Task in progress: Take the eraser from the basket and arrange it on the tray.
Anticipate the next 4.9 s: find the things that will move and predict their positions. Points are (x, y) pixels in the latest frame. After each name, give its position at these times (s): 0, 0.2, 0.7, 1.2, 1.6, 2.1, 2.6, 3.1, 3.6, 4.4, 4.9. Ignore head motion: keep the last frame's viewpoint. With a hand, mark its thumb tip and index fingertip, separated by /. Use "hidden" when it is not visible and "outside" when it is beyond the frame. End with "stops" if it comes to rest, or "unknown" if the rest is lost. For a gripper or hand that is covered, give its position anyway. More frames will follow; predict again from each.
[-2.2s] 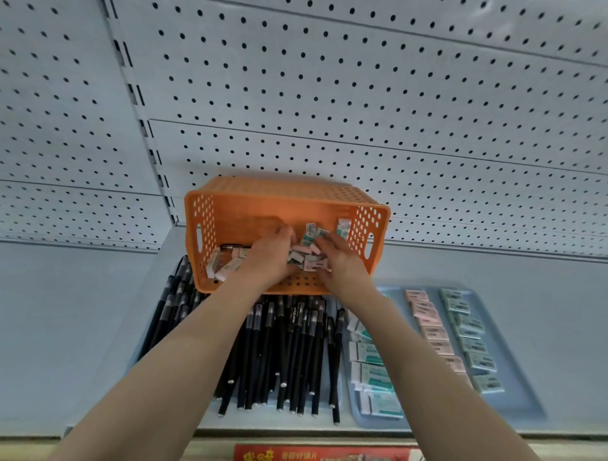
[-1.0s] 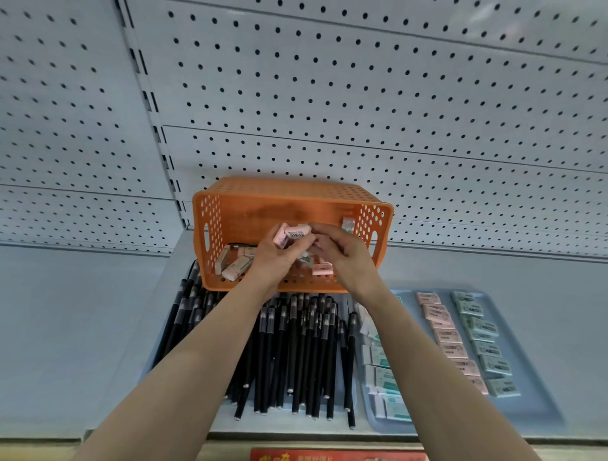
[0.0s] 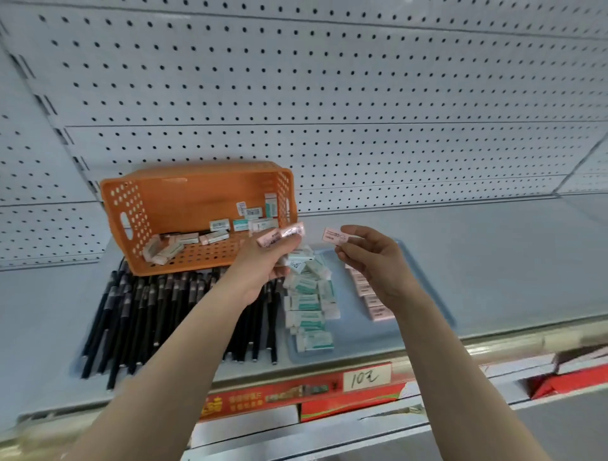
handful of mixed erasers: (296, 257) (321, 258) (341, 272) (345, 265) (348, 260) (346, 265) (351, 259) (343, 248) (353, 250) (367, 261) (328, 256)
pink eraser: (334, 236) (363, 245) (365, 278) (371, 267) (371, 267) hidden hidden hidden hidden hidden hidden
pink eraser: (293, 230) (316, 234) (336, 251) (362, 240) (381, 248) (373, 287) (368, 280) stops
pink eraser: (269, 238) (293, 242) (313, 259) (326, 246) (322, 245) (319, 252) (327, 252) (320, 238) (331, 243) (346, 251) (313, 238)
small green eraser: hidden hidden hidden hidden hidden hidden (363, 253) (397, 237) (401, 273) (406, 281) hidden
white and teal eraser: hidden hidden hidden hidden hidden hidden hidden (346, 244) (354, 246) (374, 254) (368, 249)
left hand: (300, 239)/(296, 237) (324, 241)/(317, 243) (345, 257)/(339, 260) (352, 248)/(347, 254) (352, 239)/(346, 244) (347, 245)/(341, 248) (352, 249)/(350, 249) (341, 242)/(344, 234) (351, 251)/(352, 241) (365, 259)/(371, 250) (328, 243)/(336, 237)
right hand: (344, 250)/(341, 233) (372, 249)/(370, 241) (369, 271)/(369, 268) (370, 245)/(367, 229) (390, 244)/(385, 241) (375, 297)/(371, 282) (369, 246)/(361, 248) (404, 235)/(402, 231) (408, 272)/(408, 270) (396, 249)/(389, 251) (389, 252)/(384, 246)

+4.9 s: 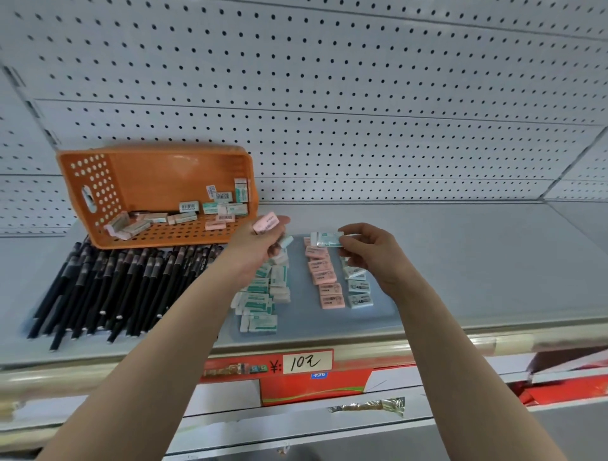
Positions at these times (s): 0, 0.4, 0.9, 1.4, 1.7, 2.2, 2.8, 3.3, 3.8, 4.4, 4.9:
handful of mixed erasers: (280, 241) (230, 244) (217, 245) (230, 258) (226, 250) (246, 226) (297, 239) (309, 247) (312, 250) (313, 249) (314, 260)
pink eraser: (266, 222) (222, 232) (213, 241) (226, 254) (222, 247) (244, 222) (294, 234) (301, 246) (303, 250) (304, 248) (318, 269)
white and teal eraser: (326, 239) (290, 241) (276, 249) (266, 251) (270, 254) (270, 254) hidden hidden hidden hidden hidden
small green eraser: hidden hidden hidden hidden hidden (297, 230) (347, 241) (367, 269) (356, 280) (360, 280) (359, 287)
small green eraser: hidden hidden hidden hidden hidden hidden hidden (316, 246) (320, 248) (322, 248) (342, 253)
left hand: (281, 229)/(290, 223) (240, 239)/(243, 231) (234, 245)/(231, 234) (245, 262)/(245, 251) (241, 255)/(243, 245) (262, 212)/(260, 225) (314, 239)/(310, 226) (314, 253)/(318, 233) (320, 259)/(317, 240) (318, 255)/(322, 237) (324, 253)/(327, 242)
right hand: (343, 241)/(338, 236) (303, 238)/(297, 233) (279, 241)/(279, 240) (274, 243)/(266, 243) (273, 248)/(271, 248) (307, 230)/(300, 225) (355, 254)/(355, 235) (379, 271)/(377, 256) (355, 293)/(353, 277) (362, 284)/(354, 279) (353, 252)/(349, 252)

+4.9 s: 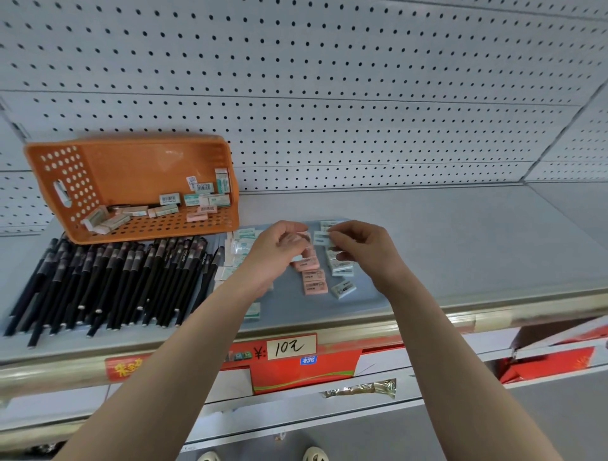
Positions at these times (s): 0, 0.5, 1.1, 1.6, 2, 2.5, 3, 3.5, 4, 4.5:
pink eraser: (300, 256) (316, 278) (314, 261) (305, 252) (280, 242) (303, 257) (311, 266) (318, 271) (313, 301) (316, 286)
small green eraser: (322, 239) (364, 282) (349, 293) (349, 296) (349, 296) (349, 296) (349, 296) (349, 296) hidden hidden
small green eraser: hidden hidden hidden (316, 264) (329, 249) (349, 291) (350, 283) (347, 285) hidden hidden
left hand: (304, 239)/(308, 228) (336, 290)/(331, 278) (315, 265)/(323, 247) (308, 262)/(309, 230) (283, 250)/(286, 222) (300, 258)/(302, 242) (301, 266)/(301, 248) (280, 265)/(293, 252) (264, 278)/(275, 265) (269, 276)/(277, 264)
right hand: (333, 237)/(329, 237) (365, 275)/(360, 271) (356, 295)/(348, 289) (316, 265)/(316, 258) (338, 254)/(331, 243) (354, 295)/(353, 288) (349, 292)/(345, 284) (328, 266)/(323, 262) (319, 305)/(320, 297) (320, 285)/(320, 278)

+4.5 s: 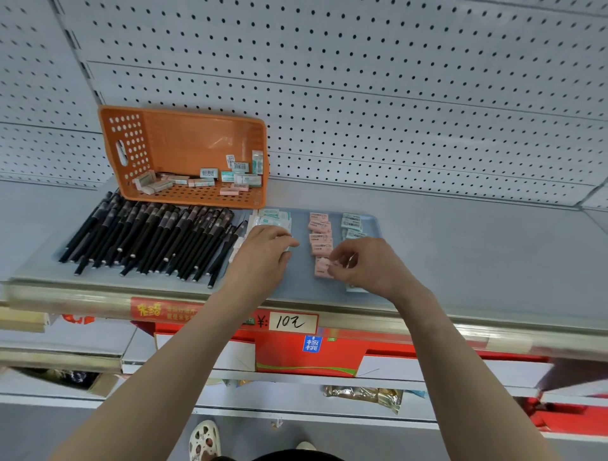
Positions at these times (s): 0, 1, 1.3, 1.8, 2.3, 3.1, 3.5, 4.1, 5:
handful of mixed erasers: hidden hidden hidden hidden hidden (218, 179) (218, 180) (219, 175) (192, 163)
left hand: (283, 253)/(292, 243) (279, 248)/(288, 236) (228, 213)/(234, 197) (177, 188)/(166, 174) (175, 182)/(172, 166) (213, 191)/(203, 167) (211, 193)/(211, 169) (210, 177)/(205, 177) (200, 150)/(209, 157)
right hand: (329, 268)/(330, 262) (316, 263)/(321, 254) (275, 205)/(268, 192) (239, 190)/(239, 157) (210, 189)/(221, 164) (211, 186)/(232, 161) (209, 192)/(228, 176) (219, 181)/(228, 169) (212, 159)/(208, 150)

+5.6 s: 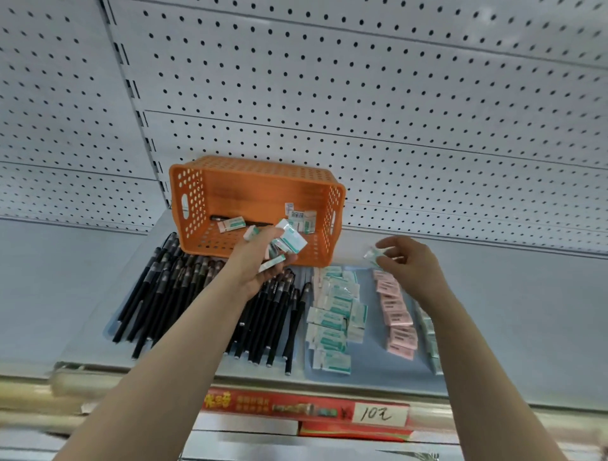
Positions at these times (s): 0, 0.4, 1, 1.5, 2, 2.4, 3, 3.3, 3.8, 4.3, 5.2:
handful of mixed erasers: (275, 245) (288, 257) (281, 259) (290, 260) (280, 266) (292, 279) (267, 289) (265, 290) (277, 287) (293, 280) (338, 272)
white and teal eraser: (374, 255) (371, 271) (334, 270) (331, 273) (328, 276) (328, 276) (328, 276) (328, 276) (328, 276) hidden hidden
white and teal eraser: (292, 236) (308, 251) (299, 252) (316, 253) (342, 304) (343, 307) hidden hidden hidden hidden hidden
white and teal eraser: hidden hidden hidden (306, 263) (307, 263) (323, 277) (329, 308) (347, 295) (339, 291) (336, 306) hidden
pink eraser: hidden hidden hidden hidden hidden hidden hidden (269, 295) (281, 278) (306, 283) (407, 270)
left hand: (283, 230)/(286, 233) (298, 244)/(299, 247) (290, 247)/(289, 249) (307, 247)/(306, 247) (302, 262)/(296, 255) (318, 275)/(312, 268) (289, 275)/(284, 270) (283, 279)/(282, 268) (296, 283)/(294, 277) (321, 292)/(315, 278) (348, 270)/(350, 263)
right hand: (378, 259)/(376, 249) (378, 278)/(367, 256) (349, 267)/(337, 263) (318, 247)/(313, 242) (339, 302)/(336, 297) (337, 281)/(334, 270) (326, 321)/(310, 306) (345, 301)/(339, 290) (337, 295)/(332, 283) (314, 275)/(313, 276) (415, 278)/(414, 260)

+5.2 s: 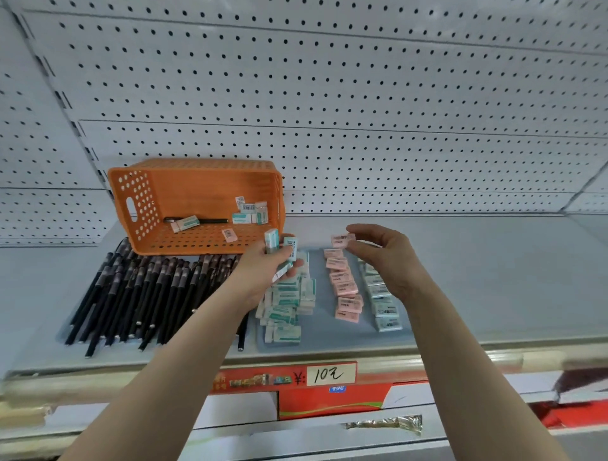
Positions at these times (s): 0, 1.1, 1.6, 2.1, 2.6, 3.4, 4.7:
handful of mixed erasers: (281, 252) (278, 246) (282, 240) (314, 248) (319, 256) hidden hidden
pink eraser: (342, 240) (332, 252) (334, 254) (334, 254) (334, 254) (334, 254) hidden
small green eraser: (291, 247) (295, 237) (325, 233) (394, 237) (372, 270) (368, 269) hidden
white and teal eraser: (272, 240) (268, 240) (278, 229) (314, 237) (321, 246) (334, 242) hidden
white and teal eraser: hidden hidden hidden (315, 269) (316, 273) (265, 261) (274, 244)
left hand: (290, 248)/(292, 243) (291, 245)/(289, 235) (288, 241)/(290, 231) (316, 241)/(325, 238) (319, 253)/(318, 240) (255, 263)/(264, 231) (266, 250)/(265, 234)
right hand: (350, 247)/(349, 232) (335, 240)/(332, 243) (335, 244)/(330, 227) (399, 237)/(394, 225) (378, 272)/(366, 259) (343, 230)/(338, 222) (284, 230)/(281, 233)

